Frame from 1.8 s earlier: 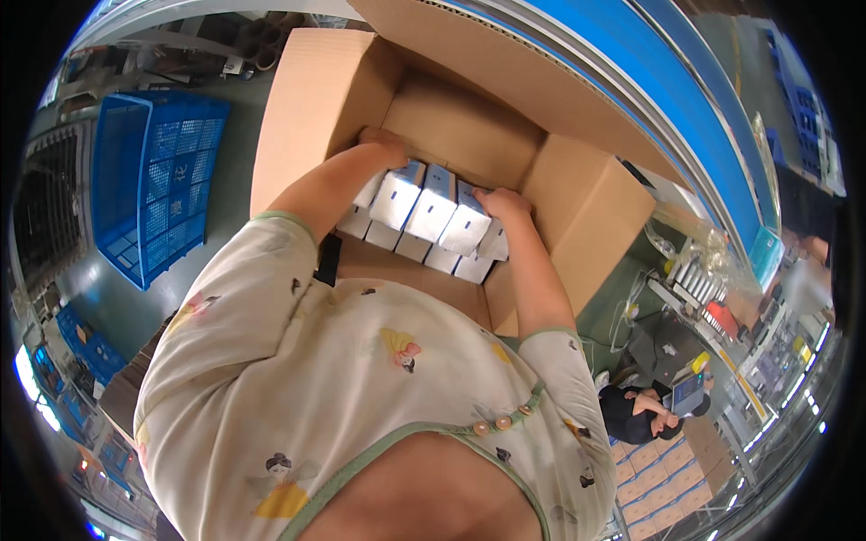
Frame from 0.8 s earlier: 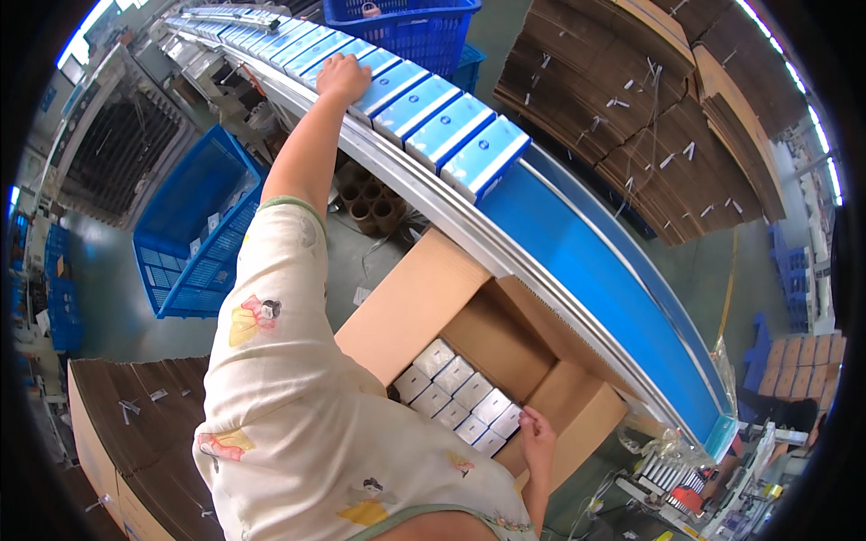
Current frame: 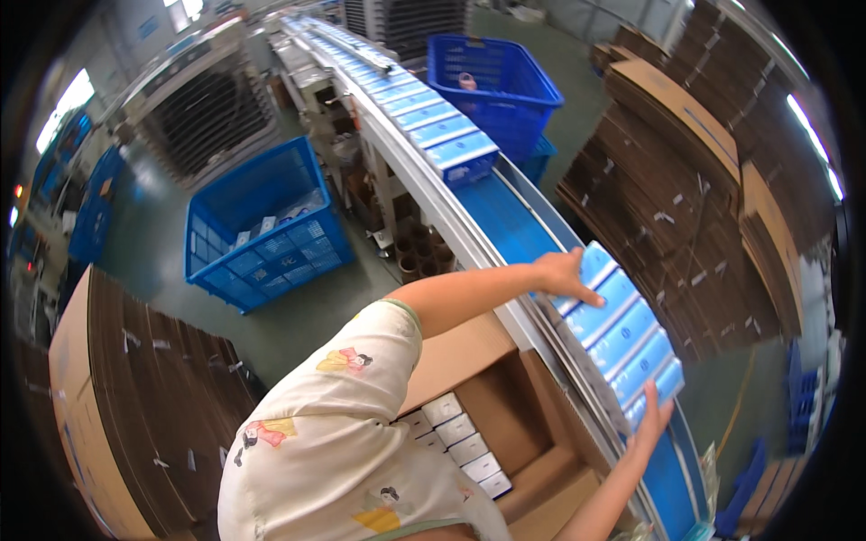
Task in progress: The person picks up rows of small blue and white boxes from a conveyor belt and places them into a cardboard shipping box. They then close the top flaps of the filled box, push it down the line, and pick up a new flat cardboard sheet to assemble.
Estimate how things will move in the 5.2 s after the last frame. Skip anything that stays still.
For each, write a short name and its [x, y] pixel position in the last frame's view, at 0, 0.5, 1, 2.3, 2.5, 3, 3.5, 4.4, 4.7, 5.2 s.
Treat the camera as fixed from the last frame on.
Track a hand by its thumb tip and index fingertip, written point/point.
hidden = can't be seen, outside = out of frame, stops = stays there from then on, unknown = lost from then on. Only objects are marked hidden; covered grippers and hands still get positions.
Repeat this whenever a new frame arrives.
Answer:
row of blue and white packs: [620, 335] [526, 440] [494, 426] stops
row of blue and white packs: [429, 119] hidden hidden [540, 247] [617, 349] [618, 441] [522, 424] [525, 420] [529, 414] [528, 411]
left hand: [599, 306]/[576, 254] [498, 413]/[496, 352] [504, 405]/[492, 399] [512, 201]/[496, 172] [585, 313]/[567, 266] [567, 392]/[567, 315] [499, 391]/[504, 362] [526, 438]/[536, 400] [515, 397]/[525, 389] [475, 389]/[491, 378]
right hand: [650, 384]/[666, 377] [541, 482]/[563, 478] [520, 430]/[523, 438] [584, 457]/[590, 447] [636, 395]/[656, 399] [642, 489]/[672, 479] [536, 458]/[565, 452] [549, 412]/[545, 413] [517, 458]/[540, 442] [504, 477]/[521, 466]

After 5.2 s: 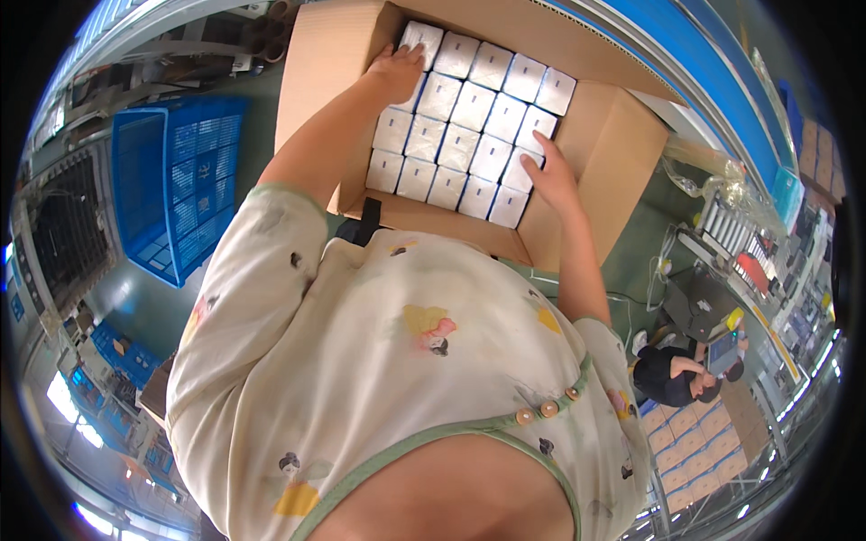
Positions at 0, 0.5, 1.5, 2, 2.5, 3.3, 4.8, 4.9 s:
row of blue and white packs: hidden hidden outside [511, 10] [444, 198] stops
row of blue and white packs: hidden hidden hidden hidden hidden outside [455, 158] [458, 158]
right hand: [523, 157]/[536, 133] [547, 175]/[555, 157] outside [688, 137]/[769, 112] [504, 171]/[512, 179] [476, 200]/[486, 187] [513, 136]/[530, 135] [497, 120]/[503, 123]

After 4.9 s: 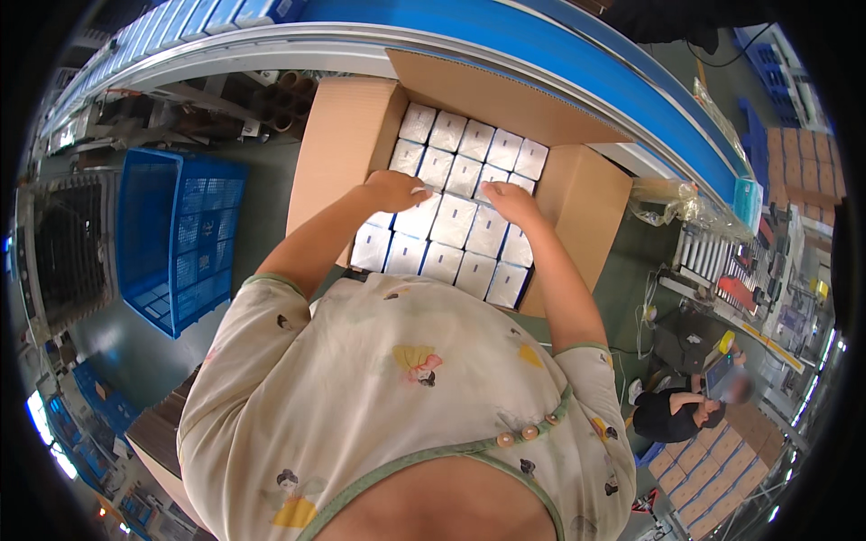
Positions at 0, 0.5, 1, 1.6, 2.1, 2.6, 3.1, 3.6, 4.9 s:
row of blue and white packs: hidden [217, 7] [270, 4] outside [569, 48] [469, 177] [462, 178] [470, 180] [470, 180]
row of blue and white packs: hidden hidden hidden hidden hidden hidden hidden outside [488, 170]
left hand: [430, 193]/[416, 186] [240, 13]/[217, 9] outside outside outside [423, 146]/[393, 132] [444, 146]/[432, 146] [243, 11]/[237, 9] [428, 170]/[371, 95]
right hand: [483, 187]/[488, 190] [474, 212]/[486, 201] [487, 186]/[483, 170] [548, 40]/[553, 32] [628, 61]/[650, 43] [528, 179]/[545, 184] [489, 158]/[495, 163] [505, 155]/[509, 162] [551, 201]/[599, 185]

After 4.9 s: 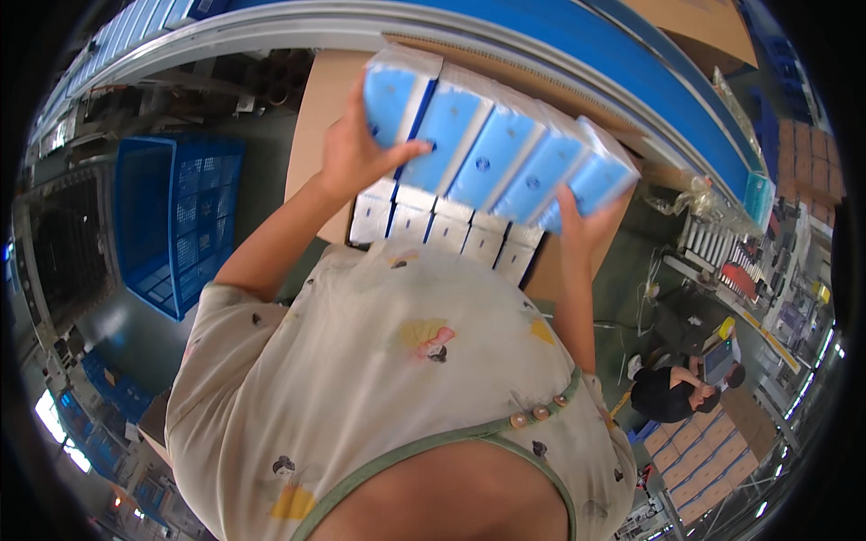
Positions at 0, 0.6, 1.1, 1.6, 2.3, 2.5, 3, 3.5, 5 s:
cardboard shipping box: [460, 183] [460, 183] [460, 183] [460, 183] [469, 170] [471, 168] [434, 158] [425, 166] [513, 236]
row of blue and white packs: [494, 151] [488, 127] [494, 107] [494, 107] hidden hidden hidden hidden hidden
left hand: [429, 151]/[366, 71] [446, 119]/[444, 77] [415, 132]/[422, 99] [443, 61]/[477, 29] [415, 212]/[440, 144] [418, 214]/[442, 146] [409, 166]/[417, 138] [289, 206]/[285, 196] [481, 205]/[464, 180]
right hand: [560, 186]/[611, 171] [506, 132]/[521, 100] [494, 292]/[495, 281] [481, 295]/[499, 282] [490, 237]/[503, 210] [586, 249]/[604, 255] [466, 237]/[493, 206] [470, 240]/[487, 209] [536, 260]/[543, 234]

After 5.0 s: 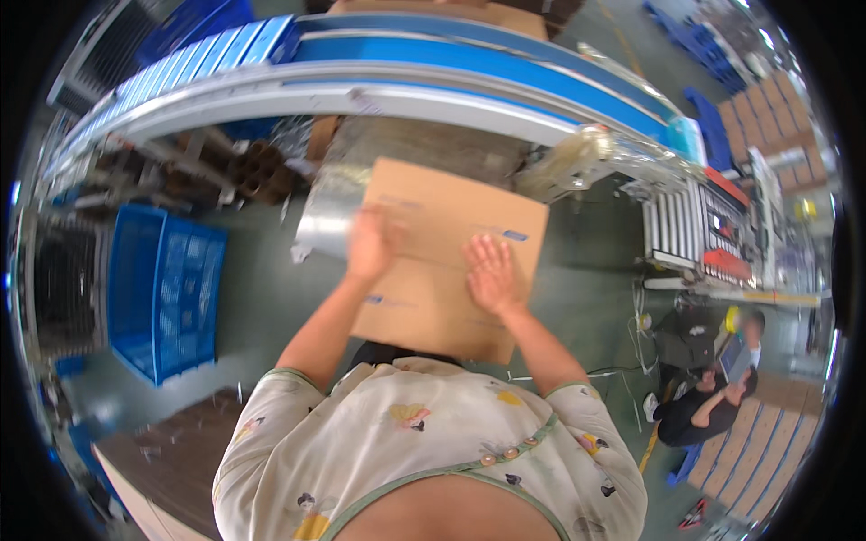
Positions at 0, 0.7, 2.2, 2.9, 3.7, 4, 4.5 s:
cardboard shipping box: [447, 264] [420, 287] [629, 330] [681, 242] [704, 193] [709, 189] [728, 192]
left hand: [398, 228]/[380, 210] [350, 228]/[344, 234] [634, 228]/[609, 234] [678, 166]/[660, 172] [692, 173]/[680, 161] [699, 168]/[688, 155] [705, 169]/[701, 173]
right hand: [470, 276]/[467, 246] [505, 269]/[498, 268] [672, 382]/[662, 368] [715, 275]/[701, 271] [719, 198]/[724, 186] [723, 195]/[727, 184] [712, 183]/[718, 172]

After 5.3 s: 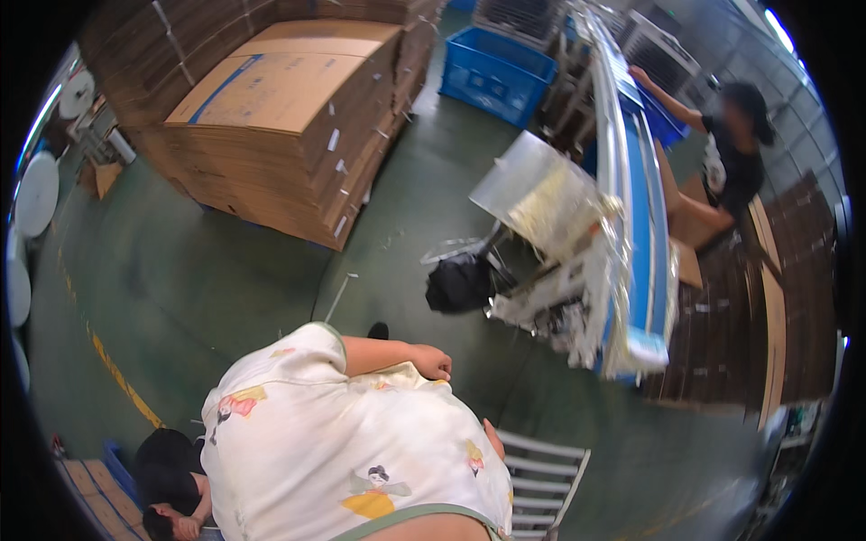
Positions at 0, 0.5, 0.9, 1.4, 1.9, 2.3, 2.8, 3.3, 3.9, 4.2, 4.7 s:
folding cardboard carton with blue stripe: [277, 74] [277, 74] [296, 58] [295, 14] outside [574, 40] [580, 101] [573, 32] [545, 14] [552, 25] [554, 85]
left hand: [447, 379]/[444, 375] [285, 146]/[287, 150] [269, 143]/[266, 153] [212, 15]/[219, 5] outside outside [581, 43]/[586, 41] [597, 62]/[596, 72] [587, 54]/[593, 59] [585, 51]/[599, 55] [556, 117]/[577, 125]
right hand: [473, 434]/[487, 425] [400, 185]/[399, 177] [350, 66]/[355, 61] [356, 40]/[343, 25] [629, 17]/[637, 18] [639, 239]/[641, 249] [504, 230]/[499, 240] [575, 68]/[591, 73] [536, 31]/[536, 38] [528, 58]/[532, 60] [559, 61]/[550, 68]

